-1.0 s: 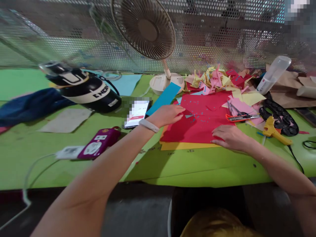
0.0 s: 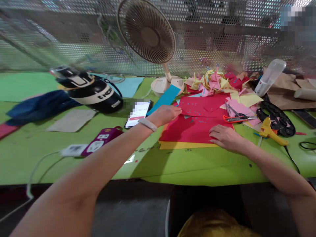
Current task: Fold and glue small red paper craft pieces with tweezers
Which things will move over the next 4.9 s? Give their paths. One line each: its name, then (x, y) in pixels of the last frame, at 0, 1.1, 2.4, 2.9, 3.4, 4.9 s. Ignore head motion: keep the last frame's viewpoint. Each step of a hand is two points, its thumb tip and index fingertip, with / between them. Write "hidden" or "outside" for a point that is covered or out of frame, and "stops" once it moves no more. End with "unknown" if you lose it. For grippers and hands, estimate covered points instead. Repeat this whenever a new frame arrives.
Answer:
creased red paper sheet: hidden (183, 105) (208, 114) (205, 139) (200, 139) (208, 128)
right hand: (211, 140)/(210, 138) (210, 139)/(209, 137) (225, 115)/(223, 104) (230, 140)/(220, 143) (212, 136)/(215, 134) (217, 127)/(216, 128)

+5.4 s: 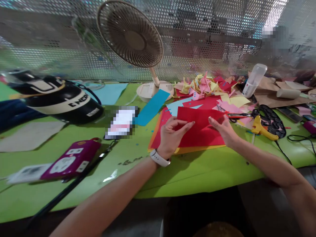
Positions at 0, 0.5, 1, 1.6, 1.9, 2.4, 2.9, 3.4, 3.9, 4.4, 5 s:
creased red paper sheet: (199, 125) (199, 125) (205, 137) (203, 145) (204, 148) (204, 150) (206, 147) stops
right hand: (211, 116)/(211, 113) (212, 116)/(211, 115) (210, 116)/(211, 124) (208, 120)/(212, 126) (210, 118)/(210, 123) (212, 117)/(218, 123) (214, 114)/(218, 119) (215, 113)/(218, 117) (216, 113)/(220, 118) stops

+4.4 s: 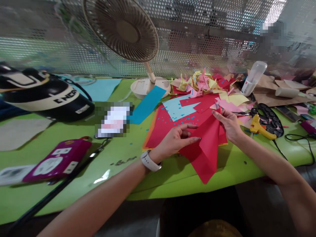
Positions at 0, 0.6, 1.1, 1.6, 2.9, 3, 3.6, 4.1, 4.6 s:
creased red paper sheet: (204, 145) (204, 145) (204, 145) (204, 145) (204, 145) (204, 145) (202, 136) (199, 130) (194, 122)
left hand: (201, 139)/(199, 130) (199, 140)/(197, 130) (201, 140)/(198, 130) (201, 139)/(199, 130) (200, 140)/(194, 137) (200, 139)/(193, 138) (198, 132)/(192, 134) (195, 128)/(188, 127) (188, 121)/(181, 120)
right hand: (214, 111)/(219, 118) (216, 110)/(219, 117) (215, 110)/(220, 117) (216, 110)/(221, 117) (220, 107)/(222, 111) (220, 107)/(222, 111) (207, 121)/(207, 122) (202, 128)/(213, 132) (203, 131)/(218, 132)

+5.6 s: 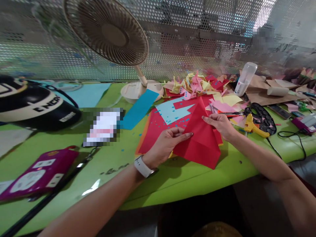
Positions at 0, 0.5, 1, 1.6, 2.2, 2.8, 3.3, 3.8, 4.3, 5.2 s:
creased red paper sheet: (198, 134) (201, 142) (200, 136) (196, 128) (200, 125) (198, 127) (197, 124) (196, 126) (197, 126) (188, 118)
left hand: (195, 135)/(186, 135) (197, 138)/(189, 140) (194, 133)/(188, 134) (188, 128)/(183, 128) (193, 143)/(196, 138) (187, 135)/(196, 131) (177, 126)/(186, 121) (180, 128)/(188, 124) (188, 128)/(191, 127) (175, 129)/(179, 115)
right hand: (202, 117)/(209, 124) (206, 113)/(209, 119) (204, 116)/(209, 124) (202, 120)/(207, 127) (214, 117)/(207, 115) (202, 131)/(195, 129) (214, 112)/(208, 106) (208, 121)/(201, 121) (210, 118)/(202, 116) (206, 122)/(202, 118)

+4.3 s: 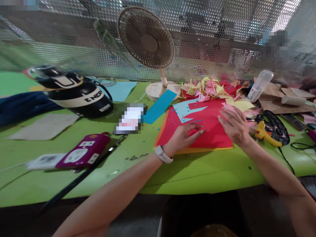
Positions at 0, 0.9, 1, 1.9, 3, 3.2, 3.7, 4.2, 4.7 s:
creased red paper sheet: (210, 128) (203, 119) (210, 114) (213, 121) (214, 132) (212, 132) (211, 132) (212, 124) (207, 120)
left hand: (202, 128)/(203, 128) (191, 128)/(195, 115) (195, 130)/(200, 115) (191, 121)/(196, 116) (206, 133)/(204, 136) (205, 132)/(202, 135) (205, 131)/(200, 137) (204, 128)/(201, 135) (199, 124)/(196, 128)
right hand: (223, 121)/(215, 118) (219, 124)/(215, 120) (218, 126)/(217, 119) (211, 131)/(211, 127) (217, 150)/(205, 149) (214, 152)/(203, 149) (213, 152)/(202, 150) (210, 144)/(202, 141) (205, 145)/(198, 145)

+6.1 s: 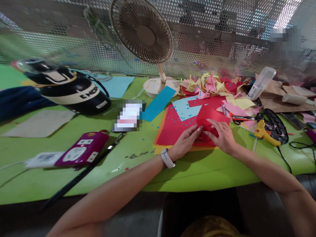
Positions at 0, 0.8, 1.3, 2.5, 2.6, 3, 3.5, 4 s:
creased red paper sheet: (211, 121) (211, 122) (207, 118) (206, 119) (207, 120) (204, 118) (209, 121) (206, 142)
left hand: (205, 129)/(204, 133) (205, 129)/(203, 136) (199, 126)/(202, 128) (199, 125)/(197, 128) (198, 124)/(196, 127) (194, 121)/(192, 121) (194, 129)/(198, 121) (189, 147)/(195, 144)
right hand: (205, 132)/(204, 120) (206, 131)/(203, 121) (210, 128)/(211, 114) (224, 114)/(212, 117) (226, 111)/(214, 116) (218, 122)/(215, 120) (228, 120)/(219, 121) (224, 142)/(216, 139)

